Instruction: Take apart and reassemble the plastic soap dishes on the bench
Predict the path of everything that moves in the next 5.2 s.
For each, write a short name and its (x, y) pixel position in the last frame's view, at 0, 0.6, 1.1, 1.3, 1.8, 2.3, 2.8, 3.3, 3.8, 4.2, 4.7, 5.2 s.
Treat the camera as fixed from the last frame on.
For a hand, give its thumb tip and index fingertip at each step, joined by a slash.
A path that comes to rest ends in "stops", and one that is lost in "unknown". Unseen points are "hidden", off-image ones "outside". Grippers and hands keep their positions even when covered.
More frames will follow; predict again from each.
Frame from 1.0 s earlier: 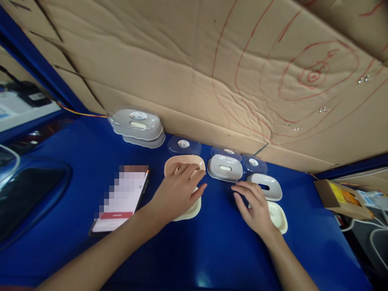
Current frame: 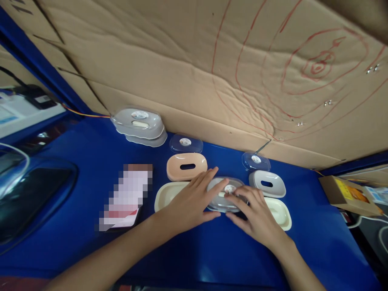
grey slotted soap dish: (226, 198) (226, 205) (225, 207) (227, 208) (237, 221) (236, 217) (238, 213) (235, 209) (237, 219) (239, 223) (235, 195) (229, 175)
clear lid with sticker: (226, 193) (227, 200) (226, 202) (228, 202) (236, 206) (238, 204) (239, 202) (237, 199) (239, 203) (240, 207) (236, 184) (230, 169)
left hand: (217, 212)/(227, 183) (215, 224)/(227, 193) (216, 222)/(227, 196) (217, 222)/(228, 195) (229, 233)/(231, 196) (225, 220)/(233, 194) (231, 222)/(232, 185) (224, 214)/(227, 180) (213, 203)/(229, 189) (217, 212)/(234, 197) (218, 199)/(226, 178) (199, 199)/(204, 177)
right hand: (229, 212)/(225, 196) (229, 222)/(226, 198) (233, 220)/(226, 197) (233, 223)/(230, 193) (240, 234)/(243, 198) (241, 230)/(252, 198) (239, 224)/(256, 200) (238, 218)/(251, 194) (242, 245)/(253, 200) (246, 247)/(251, 200) (247, 203)/(246, 183) (247, 185)/(234, 173)

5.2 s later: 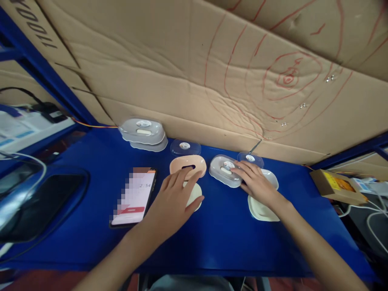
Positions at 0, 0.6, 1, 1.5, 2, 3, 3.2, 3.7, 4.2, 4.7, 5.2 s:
grey slotted soap dish: (226, 173) (220, 159) stops
clear lid with sticker: (226, 167) (221, 155) stops
peach slotted soap dish: (188, 167) (188, 168) (202, 191) (215, 184) (215, 185) (216, 195) (220, 194) stops
cream soap dish base: (189, 197) (195, 215) (193, 207) (215, 191) hidden hidden hidden hidden hidden hidden hidden
clear lid with sticker: (185, 147) (185, 147) (185, 147) (185, 147) (185, 147) (213, 183) (220, 192) stops
left hand: (199, 193)/(203, 173) (186, 230)/(197, 207) (194, 215)/(177, 176) (214, 181)/(207, 167) (207, 182)/(202, 167) (213, 197)/(214, 172) (220, 210)/(228, 186) (218, 215)/(224, 190) (218, 219)/(226, 191) (218, 219)/(226, 192) (221, 217)/(229, 192)
right hand: (242, 180)/(229, 170) (203, 181)/(194, 171) (218, 203)/(208, 196) (226, 204)/(218, 200) (228, 197)/(236, 179) (234, 191)/(225, 187) (240, 185)/(226, 186) (236, 184)/(227, 188) (237, 186)/(225, 184) stops

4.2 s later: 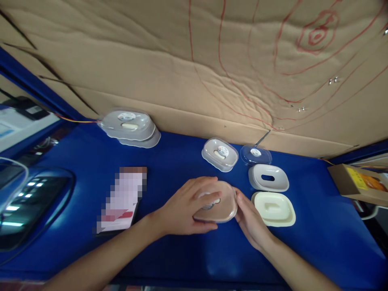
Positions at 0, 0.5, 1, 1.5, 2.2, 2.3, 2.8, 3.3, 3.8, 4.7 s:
peach slotted soap dish: (215, 202) (216, 202) (217, 201) (217, 202) (220, 204) (219, 203) (222, 192) (182, 160) (183, 146) (183, 146)
clear lid with sticker: (214, 200) (215, 200) (216, 199) (216, 200) (218, 205) (218, 204) (222, 197) (182, 155) (182, 142) (182, 142)
left hand: (214, 229)/(224, 198) (215, 228)/(224, 198) (218, 226)/(228, 198) (215, 222)/(231, 202) (220, 233)/(229, 202) (220, 232)/(220, 188) (212, 205)/(208, 169) (174, 152)/(175, 149) (179, 158)/(163, 138) (207, 195)/(205, 166)
right hand: (238, 190)/(224, 185) (239, 192)/(226, 185) (239, 190)/(226, 185) (239, 191)/(225, 186) (231, 209)/(227, 188) (232, 203)/(227, 187) (240, 203)/(236, 177) (227, 209)/(228, 188) (236, 201)/(234, 204) (239, 196)/(239, 200)

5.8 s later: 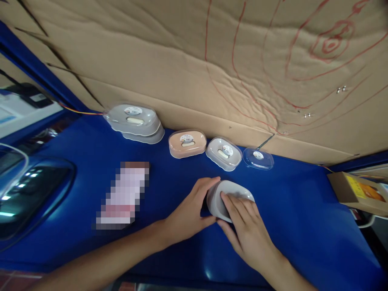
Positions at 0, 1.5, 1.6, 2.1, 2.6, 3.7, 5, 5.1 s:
peach slotted soap dish: (187, 145) (187, 145) (187, 145) (187, 145) (187, 145) (204, 199) (204, 193) (200, 192)
clear lid with sticker: (187, 140) (187, 140) (187, 140) (187, 140) (187, 140) (204, 192) (187, 155) (187, 155)
grey slotted soap dish: (231, 200) (216, 195) (218, 194) (218, 197) (226, 202) (268, 171) stops
clear lid with sticker: (258, 158) (255, 176) (242, 189) (225, 197) (227, 198) (269, 166) stops
left hand: (216, 217)/(220, 180) (206, 180)/(213, 181) (207, 180)/(214, 180) (209, 182)/(218, 181) (206, 188)/(208, 171) (199, 208)/(203, 193) (207, 204)/(204, 190) (204, 205)/(203, 190)
right hand: (220, 221)/(221, 195) (248, 187)/(257, 167) (235, 203)/(245, 177) (219, 217)/(228, 188) (232, 214)/(227, 189) (223, 220)/(223, 193) (233, 221)/(223, 221) (230, 228)/(219, 230)

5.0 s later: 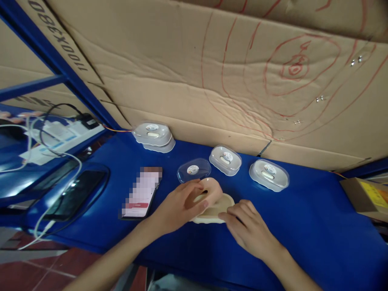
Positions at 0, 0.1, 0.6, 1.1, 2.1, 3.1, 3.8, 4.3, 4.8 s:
peach slotted soap dish: (205, 192) (202, 192) (202, 185) (202, 182) (205, 191) (216, 199) (215, 195) (214, 195) (210, 195)
cream soap dish base: (213, 209) (213, 212) (204, 226) (206, 215) (212, 209) hidden hidden hidden hidden
clear lid with sticker: (194, 170) (194, 170) (194, 170) (194, 170) (194, 170) (194, 170) (194, 170) (194, 170) (189, 162)
left hand: (207, 202)/(205, 190) (205, 203)/(205, 191) (203, 198)/(207, 189) (214, 193)/(215, 178) (213, 205)/(213, 210) (210, 215)/(220, 192) (212, 216)/(217, 186) (208, 192)/(209, 173) (193, 175)/(190, 164)
right hand: (229, 218)/(220, 217) (226, 225)/(217, 226) (224, 239)/(217, 240) (216, 233)/(212, 224) (236, 207)/(231, 205) (224, 216)/(224, 194) (226, 211)/(223, 192) (227, 213)/(224, 193) (225, 214)/(222, 191)

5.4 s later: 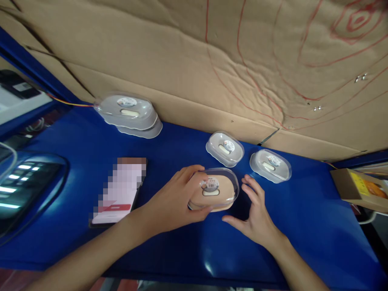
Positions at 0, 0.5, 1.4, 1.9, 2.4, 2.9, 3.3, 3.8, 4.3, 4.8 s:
peach slotted soap dish: (212, 192) (215, 196) (213, 195) (212, 196) (220, 215) (237, 247) (228, 245) (222, 234) (244, 209) (230, 214)
cream soap dish base: hidden hidden hidden hidden hidden hidden (236, 249) (232, 241) (253, 217) (240, 218)
clear lid with sticker: (214, 186) (215, 193) (214, 193) (211, 193) (219, 205) (224, 239) (231, 215) (224, 196) (225, 209) (222, 207)
left hand: (205, 205)/(208, 180) (204, 211)/(213, 188) (204, 211)/(215, 188) (205, 212)/(220, 183) (219, 239)/(224, 190) outside/(244, 221) (241, 246)/(237, 204) (231, 215)/(236, 201) (233, 230)/(239, 226) (237, 258)/(240, 241)
right hand: (225, 215)/(241, 185) (225, 214)/(227, 189) (222, 214)/(227, 186) (224, 212)/(225, 186) (236, 247)/(234, 191) unknown

